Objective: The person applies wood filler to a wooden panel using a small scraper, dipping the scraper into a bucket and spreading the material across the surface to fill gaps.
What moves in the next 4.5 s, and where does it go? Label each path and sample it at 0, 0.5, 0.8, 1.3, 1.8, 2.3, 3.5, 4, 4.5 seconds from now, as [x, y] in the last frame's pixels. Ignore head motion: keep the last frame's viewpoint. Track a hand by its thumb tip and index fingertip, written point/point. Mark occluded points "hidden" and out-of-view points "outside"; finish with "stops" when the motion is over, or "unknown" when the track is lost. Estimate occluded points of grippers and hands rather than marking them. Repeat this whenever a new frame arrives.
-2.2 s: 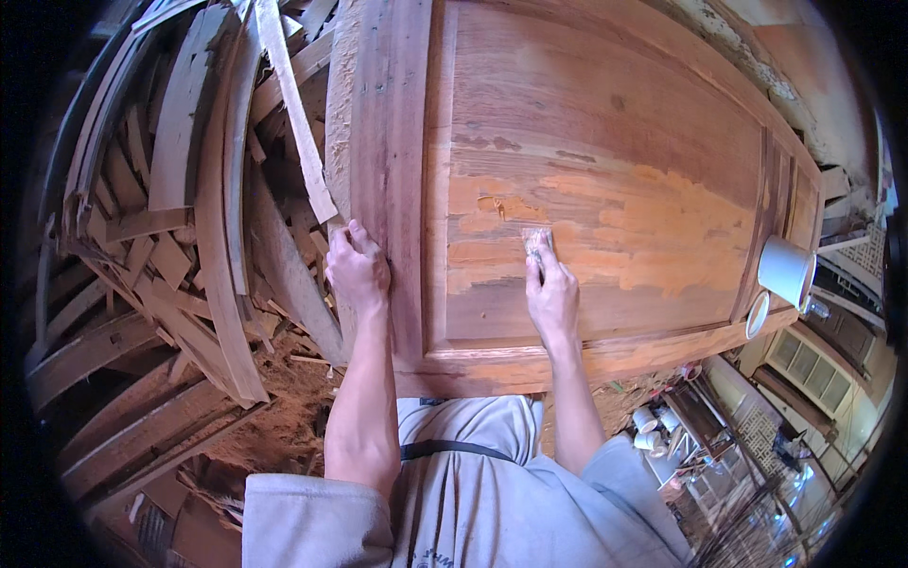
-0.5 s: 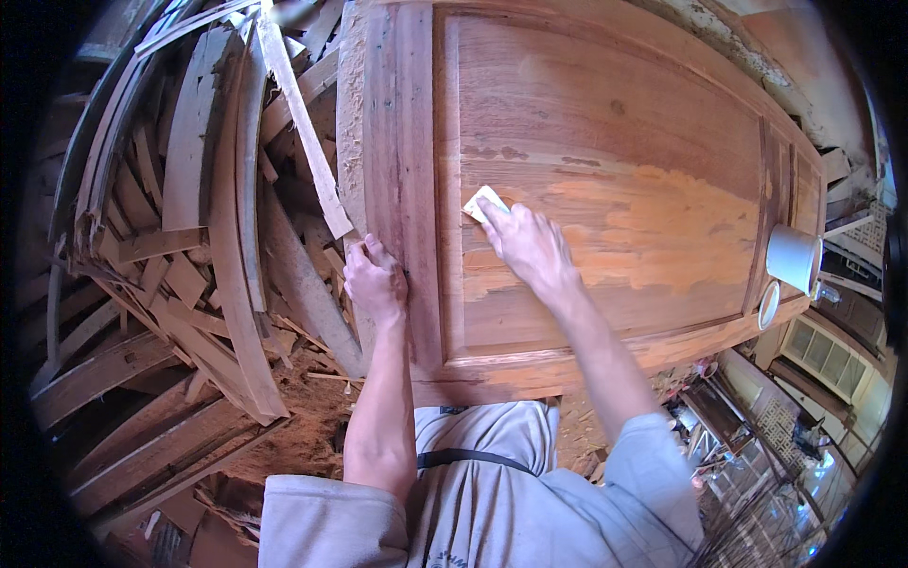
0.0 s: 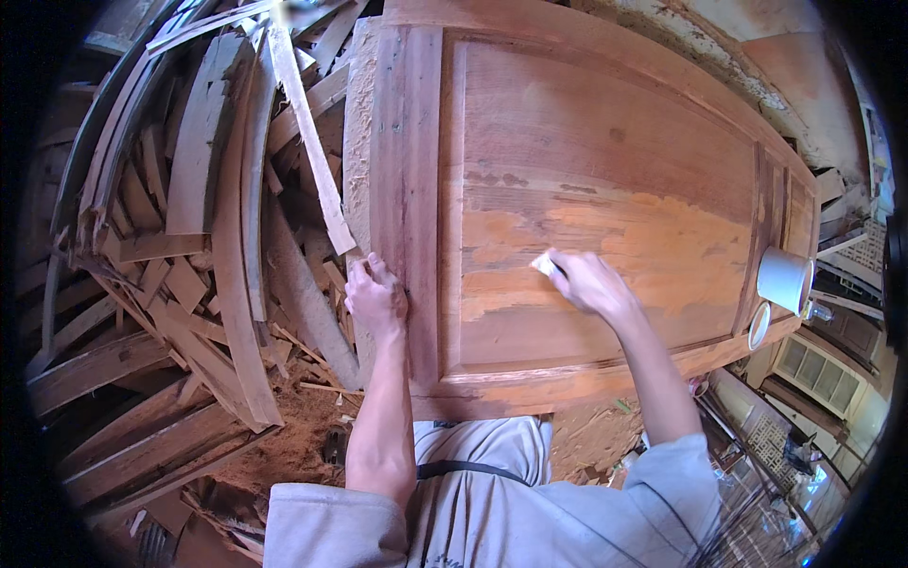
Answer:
small metal putty scraper: [553, 267] [586, 334] [554, 227] [564, 225] [578, 216] [591, 218] [572, 209] [680, 231] [601, 424]
left hand: [373, 256]/[370, 266] [364, 252]/[358, 258] [361, 254]/[356, 259] [359, 257]/[352, 261] [363, 255]/[358, 263] [362, 255]/[360, 265] [362, 254]/[361, 266] [367, 252]/[361, 263] [349, 245]/[342, 254]
right hand: [556, 269]/[552, 247] [585, 330]/[599, 309] [548, 235]/[561, 210] [552, 232]/[558, 206] [569, 229]/[577, 206] [581, 226]/[593, 201] [570, 219]/[566, 206] [678, 235]/[678, 214] [624, 405]/[615, 407]

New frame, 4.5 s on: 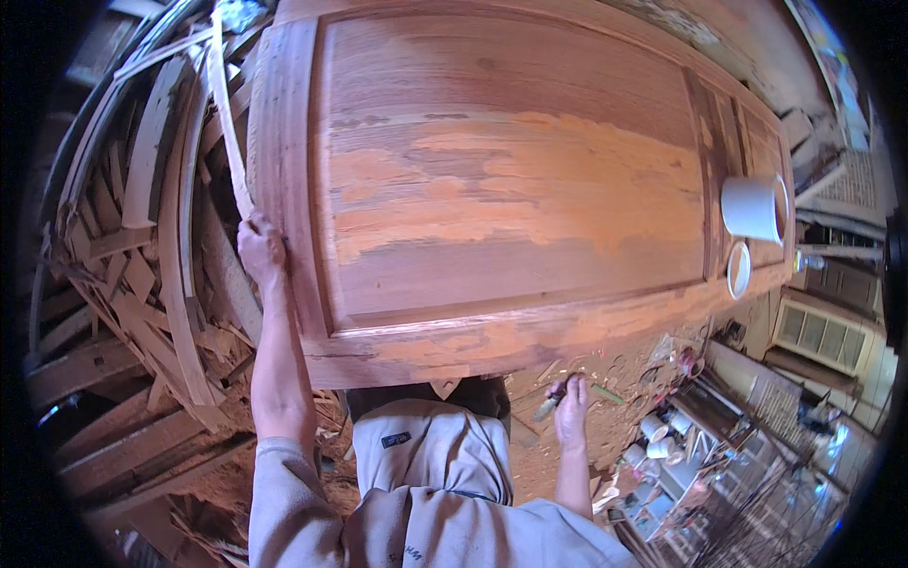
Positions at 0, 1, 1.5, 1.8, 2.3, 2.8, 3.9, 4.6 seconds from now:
small metal putty scraper: [553, 398] [588, 393] [603, 391] [602, 348] [589, 344] [622, 332] [778, 225] [764, 198]
left hand: [255, 210]/[257, 224] [408, 420]/[403, 409] [410, 426]/[415, 422] [433, 435]/[433, 432] [460, 389]/[459, 389] [459, 383]/[460, 382] [597, 336]/[570, 338] [572, 361]/[550, 357]
right hand: [579, 372]/[568, 377] [546, 351]/[538, 349] [615, 383]/[602, 385] [606, 352]/[603, 345] [597, 343]/[595, 335] [628, 333]/[625, 322] [779, 240]/[776, 225] [769, 212]/[764, 201]

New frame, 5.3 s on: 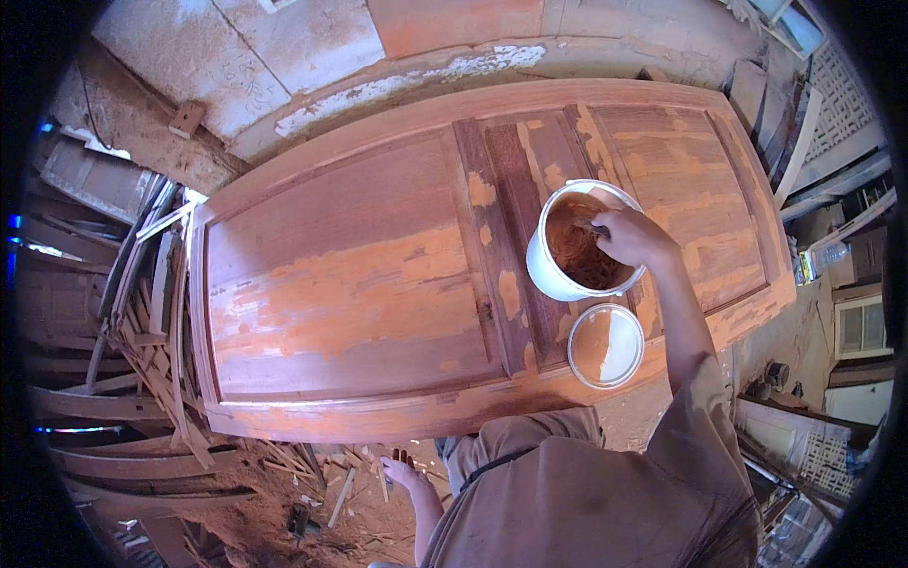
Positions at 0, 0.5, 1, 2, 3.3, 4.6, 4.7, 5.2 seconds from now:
small metal putty scraper: [592, 227] [591, 230] [584, 235] [609, 240] [613, 235] [616, 246] [618, 248] [630, 258]
left hand: [378, 456]/[387, 454] [379, 457]/[387, 456] [383, 449]/[387, 446] [388, 449]/[390, 447] [388, 440]/[388, 439] [385, 440]/[389, 438] [386, 440]/[390, 438] [391, 446]/[394, 445]
right hand: [599, 237]/[597, 228] [599, 245]/[599, 241] [593, 239]/[596, 239] [627, 244]/[615, 241] [632, 249]/[624, 248] [624, 271]/[631, 259] [624, 272]/[633, 259] [647, 264]/[632, 258]

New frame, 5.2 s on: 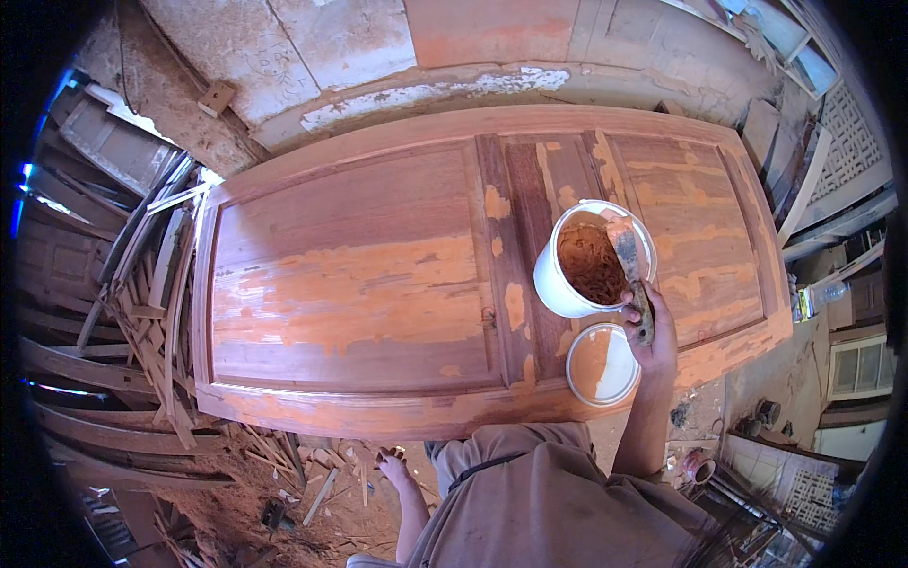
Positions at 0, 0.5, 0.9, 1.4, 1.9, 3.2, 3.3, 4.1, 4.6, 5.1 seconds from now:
small metal putty scraper: [633, 278] [614, 270] [614, 259] [626, 266] [627, 265] [524, 361] [512, 362] [354, 431] [303, 411] [298, 372]
left hand: [378, 448]/[381, 448] [377, 445]/[381, 444] [378, 448]/[382, 447] [379, 439]/[382, 439] [386, 453]/[389, 452] [408, 483]/[413, 483] [407, 490]/[412, 490] [290, 497]/[294, 497] [191, 382]/[187, 375] [208, 286]/[205, 294]
right hand: [649, 285]/[635, 278] [626, 286]/[619, 275] [628, 274]/[629, 257] [637, 285]/[638, 271] [649, 274]/[639, 268] [535, 350]/[513, 360] [524, 352]/[501, 362] [358, 406]/[330, 389] [312, 393]/[292, 373] [311, 352]/[299, 341]

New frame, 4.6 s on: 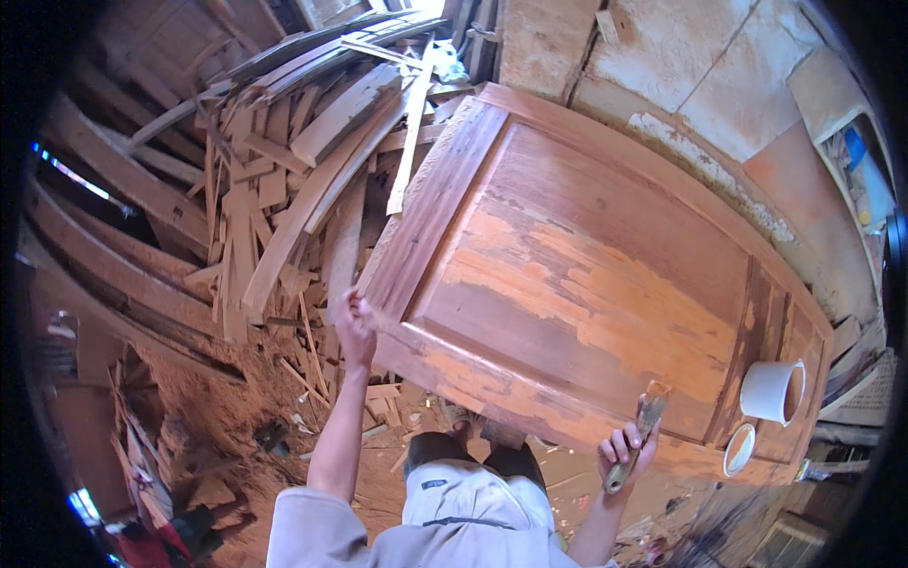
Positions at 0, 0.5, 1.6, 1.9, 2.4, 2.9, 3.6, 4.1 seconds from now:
small metal putty scraper: [637, 435] [620, 387] [553, 249] [561, 255] [576, 250] [553, 231] [555, 239] [567, 255]
left hand: [364, 305]/[358, 291] [435, 188]/[412, 191] stops
right hand: [658, 421]/[643, 395] [637, 372]/[617, 352] [548, 253]/[557, 238] [555, 260]/[564, 244] [568, 257]/[578, 243] [554, 238]/[557, 237] [548, 245]/[556, 233] [560, 261]/[571, 247]

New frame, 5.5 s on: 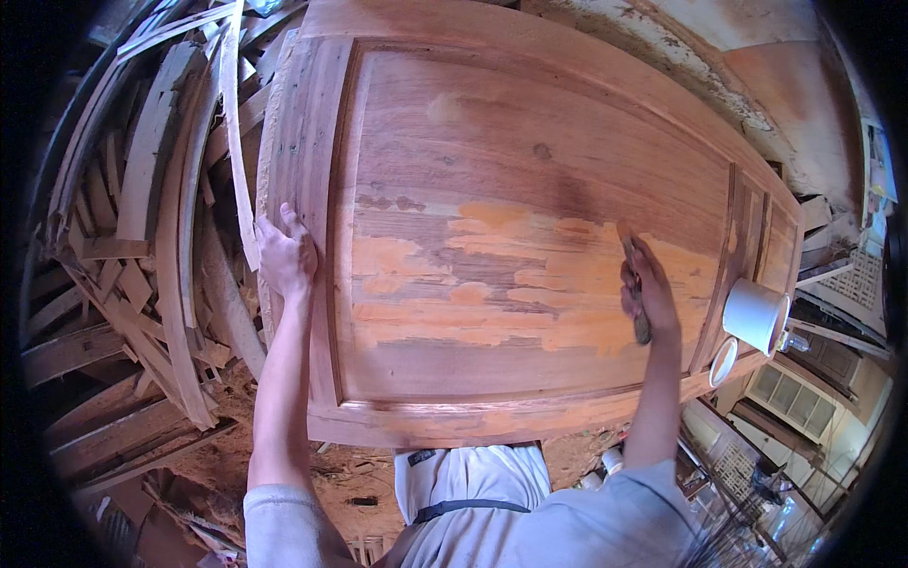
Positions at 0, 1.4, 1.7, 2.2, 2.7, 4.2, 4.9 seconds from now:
small metal putty scraper: [634, 284] [580, 275] [535, 248] [566, 252] [579, 271] [665, 255] [556, 352]
right hand: [631, 253]/[617, 238] [567, 260]/[570, 235] [531, 257]/[540, 232] [558, 264]/[568, 239] [576, 266]/[585, 242] [660, 256]/[654, 237] [577, 325]/[556, 323]

